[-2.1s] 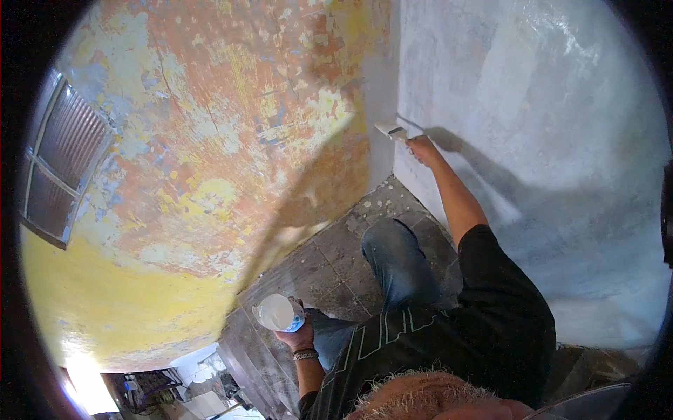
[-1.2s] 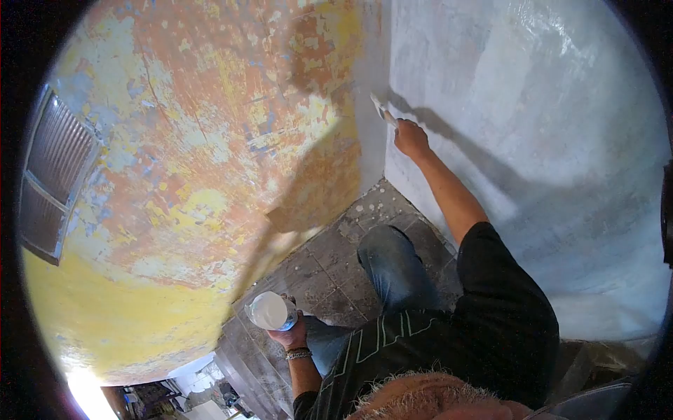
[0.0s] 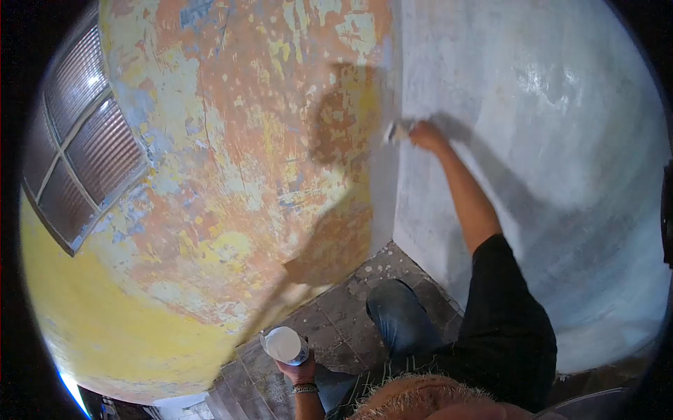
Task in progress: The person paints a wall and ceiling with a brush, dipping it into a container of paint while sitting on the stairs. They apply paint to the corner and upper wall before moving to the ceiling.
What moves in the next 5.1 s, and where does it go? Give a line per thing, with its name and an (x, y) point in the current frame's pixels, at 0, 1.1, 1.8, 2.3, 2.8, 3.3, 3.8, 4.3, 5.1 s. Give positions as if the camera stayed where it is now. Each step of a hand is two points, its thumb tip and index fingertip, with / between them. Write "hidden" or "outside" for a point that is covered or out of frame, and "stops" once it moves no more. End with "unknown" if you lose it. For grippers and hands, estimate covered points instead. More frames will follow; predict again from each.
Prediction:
wide paintbrush: (400, 130) (395, 157) (403, 186) (386, 175) (396, 131) (386, 154) (370, 153) (367, 152) (400, 160)
small white paint can: (286, 346) (291, 342) (295, 338) (298, 336) (299, 338) (295, 349) (295, 352) (293, 352) (291, 359)
left hand: (273, 351)/(284, 336) (280, 345)/(290, 332) (281, 341)/(294, 328) (284, 338)/(297, 326) (283, 340)/(295, 327) (281, 352)/(292, 338) (279, 354)/(290, 341) (278, 354)/(290, 341) (276, 362)/(286, 348)
right hand: (408, 134)/(413, 136) (406, 159)/(410, 157) (409, 185)/(411, 176) (400, 198)/(395, 177) (412, 156)/(410, 145) (379, 165)/(387, 164) (376, 162)/(380, 159) (374, 162)/(380, 157) (401, 187)/(407, 179)

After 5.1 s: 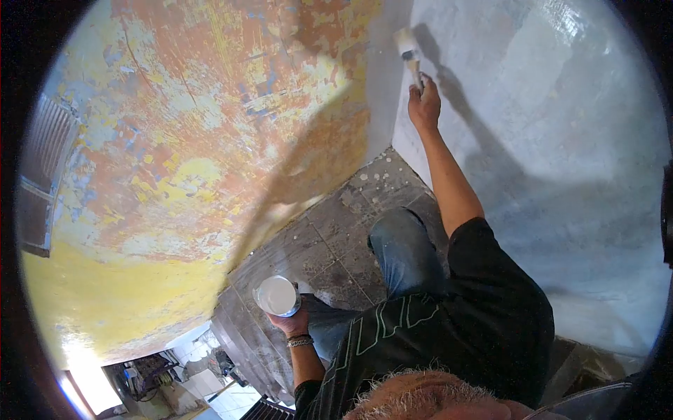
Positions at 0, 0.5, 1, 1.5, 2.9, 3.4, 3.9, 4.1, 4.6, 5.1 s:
wide paintbrush: (410, 57) (402, 78) (382, 70) (396, 72) (411, 44) (348, 110) (291, 230) (299, 232) (320, 213) (311, 239)
small white paint can: (279, 297) (279, 294) (281, 299) (284, 293) (284, 295) (290, 292) (298, 265) (296, 265) (303, 253) (298, 265)
left hand: (263, 303)/(272, 285) (268, 298)/(277, 280) (266, 303)/(277, 284) (267, 297)/(278, 278) (265, 299)/(274, 282) (270, 296)/(286, 274) (306, 265)/(299, 237) (332, 261)/(317, 239) (303, 244)/(315, 225) (297, 262)/(304, 243)
right hand: (410, 90)/(419, 80) (402, 103)/(402, 101) (380, 89)/(378, 81) (392, 87)/(397, 86) (396, 53)/(400, 53) (351, 129)/(353, 129) (317, 230)/(320, 217) (328, 237)/(321, 228) (354, 234)/(347, 218) (384, 55)/(389, 51)

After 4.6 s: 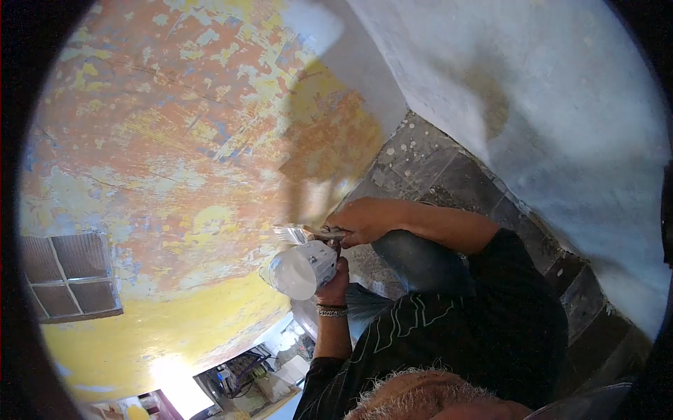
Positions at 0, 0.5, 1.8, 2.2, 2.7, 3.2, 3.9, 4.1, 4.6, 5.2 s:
wide paintbrush: (307, 232) (316, 251) (309, 257) stops
small white paint can: (303, 270) (307, 278) (303, 284) (304, 285) (305, 286) stops
left hand: (301, 261)/(311, 240) (303, 276)/(312, 254) (305, 279)/(308, 262) (331, 278)/(314, 262) (317, 285)/(310, 265) (331, 280)/(317, 263) (298, 285)/(306, 265) (305, 285)/(308, 266) (304, 289)/(308, 269) (333, 282)/(313, 268)
right hand: (345, 244)/(338, 228) (321, 38)/(325, 29) (315, 44)/(320, 36) (316, 46)/(320, 37) (314, 46)/(317, 36) (326, 29)/(339, 22) (331, 125)/(315, 115) (330, 73)/(321, 55) (330, 62)/(319, 46) (340, 65)/(327, 52)

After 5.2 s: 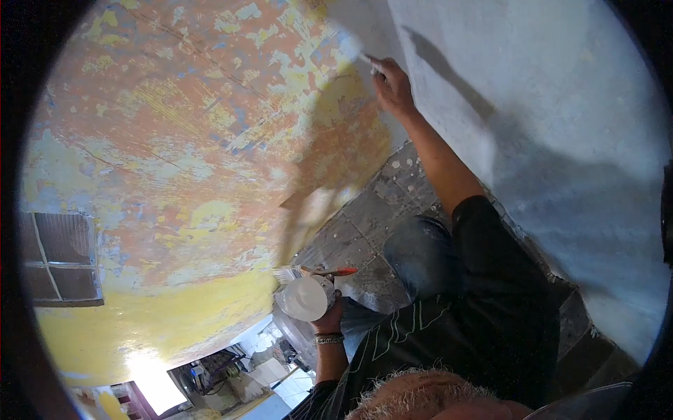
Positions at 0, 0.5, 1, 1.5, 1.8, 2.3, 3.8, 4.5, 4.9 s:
wide paintbrush: (310, 271) (311, 272) (311, 272) (307, 276) (307, 276) (309, 263) (306, 246) (310, 221) (342, 206)
small white paint can: (307, 298) (308, 300) (308, 300) (304, 303) (305, 303) (301, 287) (324, 232) (314, 228) (317, 229)
left hand: (334, 293)/(314, 277) (314, 298)/(311, 278) (325, 297)/(314, 279) (328, 297)/(311, 281) (338, 297)/(322, 281) (309, 288)/(306, 268) (292, 247)/(306, 224) stops
right hand: (374, 72)/(364, 56) (371, 85)/(366, 64) (367, 86)/(369, 82) (346, 67)/(372, 40) (336, 80)/(352, 47) (328, 201)/(329, 190) (328, 232)/(322, 219) (352, 195)/(346, 185) (375, 179)/(391, 179)

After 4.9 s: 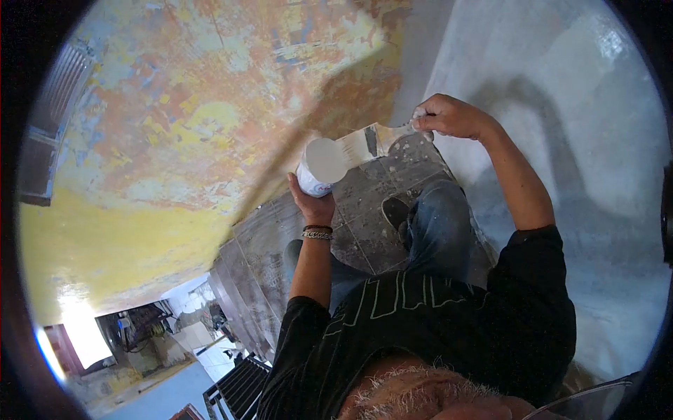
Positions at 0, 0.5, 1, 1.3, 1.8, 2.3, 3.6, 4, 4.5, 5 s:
wide paintbrush: (374, 140) (374, 151) (428, 58) (458, 22) outside (436, 72) (404, 123) (408, 96) (401, 140) (335, 180)
small white paint can: (321, 167) (322, 158) (292, 188) (286, 204) (277, 224) (278, 228) (290, 238) (301, 239) (312, 226) (315, 203)
left hand: (288, 174)/(305, 157) (294, 164)/(310, 150) (270, 197)/(283, 181) (267, 215)/(276, 198) (258, 235)/(267, 219) (258, 239)/(267, 224) (271, 243)/(280, 233) (282, 242)/(291, 232) (318, 227)/(298, 219) (287, 206)/(302, 193)
right hand: (417, 124)/(426, 130) (429, 153)/(418, 138) (448, 74)/(450, 84) (478, 57)/(475, 69) (496, 2)/(495, 11) (446, 90)/(446, 100) (412, 137)/(414, 138) (417, 116)/(417, 121) (410, 150)/(412, 155) (372, 161)/(356, 153)

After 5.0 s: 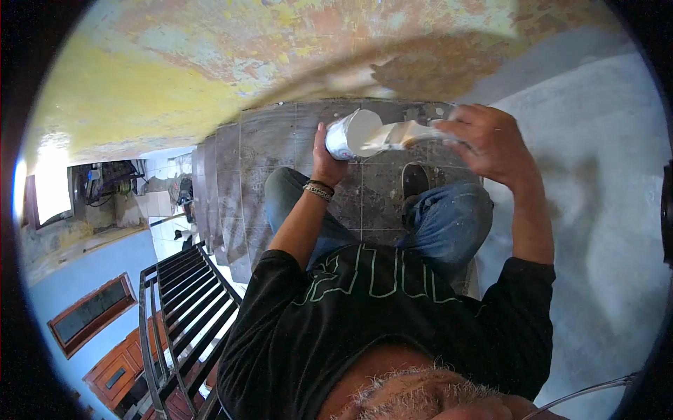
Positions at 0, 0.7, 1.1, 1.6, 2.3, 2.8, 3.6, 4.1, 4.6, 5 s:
wide paintbrush: (405, 133) (404, 133) (432, 121) (432, 121) (442, 128) (449, 133) (452, 117) (457, 115) (471, 113) (465, 112)
small white paint can: (352, 135) (368, 140) (369, 129) (375, 122) (380, 118) (379, 124) (345, 157) (346, 154) (334, 162) (338, 161)
left hand: (320, 123)/(344, 117) (337, 122)/(360, 121) (338, 117)/(362, 115) (348, 110)/(371, 109) (355, 109)/(373, 108) (350, 115)/(370, 115) (341, 151)/(336, 144) (360, 158)/(333, 143) (317, 152)/(328, 149) (342, 161)/(330, 147)
right hand: (457, 141)/(447, 121) (441, 134)/(449, 130) (475, 132)/(478, 126) (475, 143)/(467, 125) (471, 158)/(472, 141) (467, 157)/(464, 150) (454, 130)/(453, 135) (457, 128)/(456, 131) (474, 130)/(472, 135) (461, 123)/(461, 129)

